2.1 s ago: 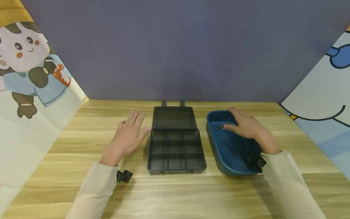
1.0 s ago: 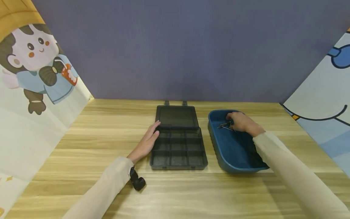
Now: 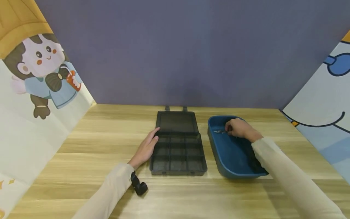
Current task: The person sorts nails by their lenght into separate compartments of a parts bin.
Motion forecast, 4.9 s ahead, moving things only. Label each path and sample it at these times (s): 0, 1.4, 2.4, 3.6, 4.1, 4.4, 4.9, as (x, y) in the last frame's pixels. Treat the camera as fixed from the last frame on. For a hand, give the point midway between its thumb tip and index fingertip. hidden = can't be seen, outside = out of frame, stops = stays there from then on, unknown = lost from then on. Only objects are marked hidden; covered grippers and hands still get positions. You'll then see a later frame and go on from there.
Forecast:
silver metal nail: hidden hidden (220, 129) (214, 138) (199, 147) (189, 155) (179, 160)
right hand: (229, 133) (224, 134) (226, 129) (221, 140) (206, 149) (196, 157) (185, 162)

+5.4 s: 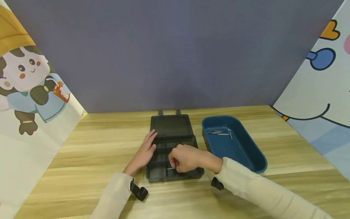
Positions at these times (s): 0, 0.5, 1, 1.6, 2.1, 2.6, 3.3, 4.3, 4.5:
silver metal nail: (172, 168) (172, 166) (171, 160) (171, 163) (170, 166) stops
right hand: (177, 170) (178, 169) (178, 162) (177, 161) (178, 161) (197, 146) (218, 136) (226, 135) (226, 135)

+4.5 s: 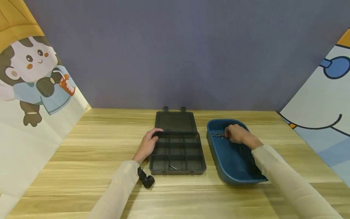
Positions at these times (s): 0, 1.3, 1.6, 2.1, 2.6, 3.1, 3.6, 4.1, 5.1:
silver metal nail: hidden hidden hidden (225, 137) (224, 138) (221, 141) (220, 143) (212, 145) (187, 154)
right hand: (232, 139) (230, 139) (231, 139) (231, 139) (230, 140) (227, 142) (227, 146) (218, 147) (193, 156)

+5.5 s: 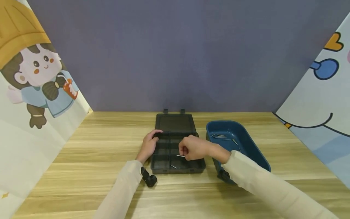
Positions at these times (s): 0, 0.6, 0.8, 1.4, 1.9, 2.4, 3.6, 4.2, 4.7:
silver metal nail: (181, 156) (176, 160) (175, 161) (177, 165) stops
right hand: (186, 158) (181, 162) (181, 163) (186, 156) (202, 146) (213, 144) (229, 137) (230, 139) (229, 140)

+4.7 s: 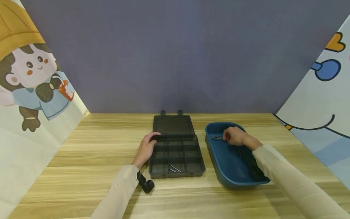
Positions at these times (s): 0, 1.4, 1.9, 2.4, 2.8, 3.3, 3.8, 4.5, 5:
silver metal nail: hidden hidden hidden (224, 145) (224, 144) (221, 143) (216, 144) (201, 146) (192, 152)
right hand: (229, 143) (228, 140) (229, 142) (231, 146) (231, 145) (227, 146) (220, 146) (208, 149) (198, 154)

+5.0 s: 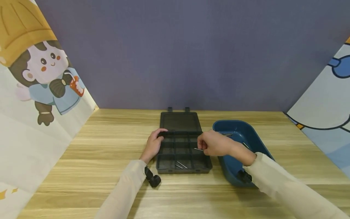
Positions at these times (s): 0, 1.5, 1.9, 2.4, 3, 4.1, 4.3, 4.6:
silver metal nail: (199, 150) (182, 156) (180, 165) stops
right hand: (205, 151) (187, 158) (187, 157) (188, 156) (202, 151) (224, 136) stops

